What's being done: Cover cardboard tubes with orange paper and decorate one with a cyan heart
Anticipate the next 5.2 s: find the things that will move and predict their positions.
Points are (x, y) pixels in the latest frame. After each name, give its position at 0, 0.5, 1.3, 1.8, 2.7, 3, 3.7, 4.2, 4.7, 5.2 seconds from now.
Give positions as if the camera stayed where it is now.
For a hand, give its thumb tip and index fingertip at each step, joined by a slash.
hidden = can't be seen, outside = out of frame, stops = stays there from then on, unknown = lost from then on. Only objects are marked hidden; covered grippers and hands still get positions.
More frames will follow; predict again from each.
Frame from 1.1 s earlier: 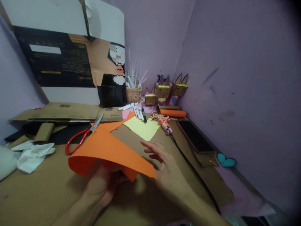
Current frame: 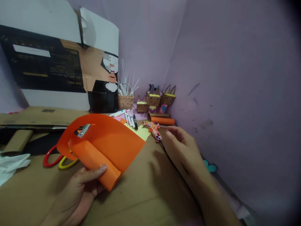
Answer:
orange paper sheet: (104, 146) (106, 145) (107, 146) (106, 145) (108, 144) (108, 142) (105, 143) (104, 141) (99, 141) (101, 140)
floral hot glue gun: (153, 129) (151, 125) (162, 120) (172, 153) (130, 163) (129, 163) (133, 167) (140, 174) (163, 148) (145, 129)
left hand: (109, 166)/(106, 151) (107, 166)/(104, 159) (108, 165)/(104, 150) (109, 166)/(106, 156) (112, 167)/(109, 153) (111, 167)/(108, 153) (109, 164)/(106, 151) (108, 164)/(102, 150) (103, 162)/(98, 148) (104, 162)/(99, 148)
right hand: (166, 132)/(164, 129) (150, 131)/(153, 132) (164, 122)/(164, 128) (168, 168)/(161, 161) (127, 182)/(121, 162) (125, 182)/(119, 164) (130, 187)/(124, 170) (137, 192)/(133, 173) (159, 155)/(157, 153) (146, 130)/(147, 133)

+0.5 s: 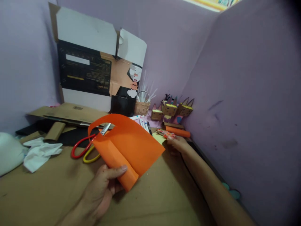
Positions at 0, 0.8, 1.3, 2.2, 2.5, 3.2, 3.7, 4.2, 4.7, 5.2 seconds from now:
orange paper sheet: (128, 148) (127, 148) (128, 148) (129, 146) (130, 145) (128, 145) (126, 143) (121, 142) (123, 142) (129, 145)
floral hot glue gun: (167, 134) (180, 131) (199, 167) (153, 169) (153, 169) (155, 174) (161, 182) (184, 160) (162, 138) (165, 142)
left hand: (128, 167)/(125, 160) (128, 167)/(124, 152) (130, 167)/(126, 158) (134, 170)/(128, 155) (133, 170)/(128, 155) (132, 166)/(126, 152) (130, 165)/(123, 151) (125, 163)/(119, 149) (126, 163)/(121, 149) (131, 165)/(124, 149)
right hand: (166, 140)/(169, 142) (183, 134)/(181, 139) (195, 182)/(183, 174) (152, 187)/(145, 167) (150, 187)/(143, 168) (153, 193)/(145, 174) (159, 200)/(151, 180) (180, 167)/(175, 165) (162, 139)/(163, 142) (142, 183)/(138, 159)

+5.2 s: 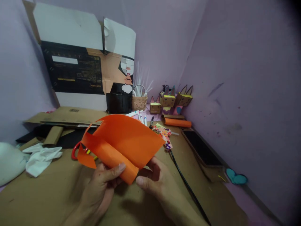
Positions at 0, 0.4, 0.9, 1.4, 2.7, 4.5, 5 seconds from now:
orange paper sheet: (125, 142) (128, 146) (125, 150) (127, 152) (137, 172) hidden hidden
crumpled white tissue: (41, 158) (41, 158) (41, 158) (41, 158) (41, 158) (41, 158) (36, 164)
left hand: (128, 162)/(121, 146) (129, 166)/(123, 151) (127, 165)/(120, 157) (128, 166)/(122, 157) (131, 169)/(129, 156) unknown
right hand: (138, 179)/(135, 155) (151, 156)/(142, 169) (148, 164)/(142, 181) (151, 161)/(140, 163) (154, 199)/(159, 216) unknown

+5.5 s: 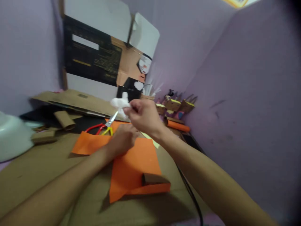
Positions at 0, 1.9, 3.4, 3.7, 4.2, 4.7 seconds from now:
orange paper sheet: (133, 162) (141, 161) (139, 165) (140, 166) (140, 167) (137, 168)
brown cardboard tube: (154, 180) (149, 181) (145, 182) (142, 185) (141, 193) (142, 197)
crumpled white tissue: (121, 104) (60, 130) stops
right hand: (125, 111)/(129, 119) (175, 204)/(173, 172) (169, 200)/(166, 167) (168, 209)/(158, 168) (167, 208)/(157, 170) (165, 204)/(160, 171)

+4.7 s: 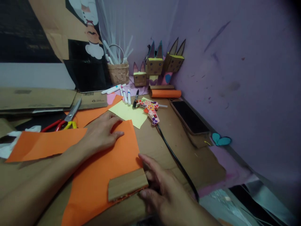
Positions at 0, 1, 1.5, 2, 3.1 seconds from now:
orange paper sheet: (106, 163) (106, 162) (106, 158) (104, 149) (115, 159)
brown cardboard tube: (127, 184) (128, 180) (126, 179) (128, 177) (128, 177)
left hand: (123, 131)/(122, 122) (123, 130)/(123, 122) (115, 134)/(120, 126) (114, 197)/(126, 169) unknown
right hand: (144, 193)/(138, 156) (143, 186)/(144, 150) (141, 183)/(148, 149) (139, 176)/(151, 152) (144, 182)/(153, 150)

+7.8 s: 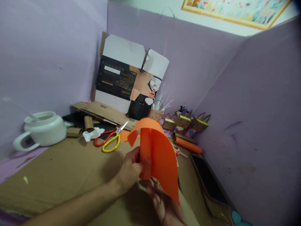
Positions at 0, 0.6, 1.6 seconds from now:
orange paper sheet: (158, 151) (156, 154) (154, 157)
left hand: (153, 158)/(151, 155) (147, 162)/(148, 151) (146, 166)/(152, 159)
right hand: (155, 186)/(152, 178) (158, 172)/(154, 175) (155, 176)/(148, 174)

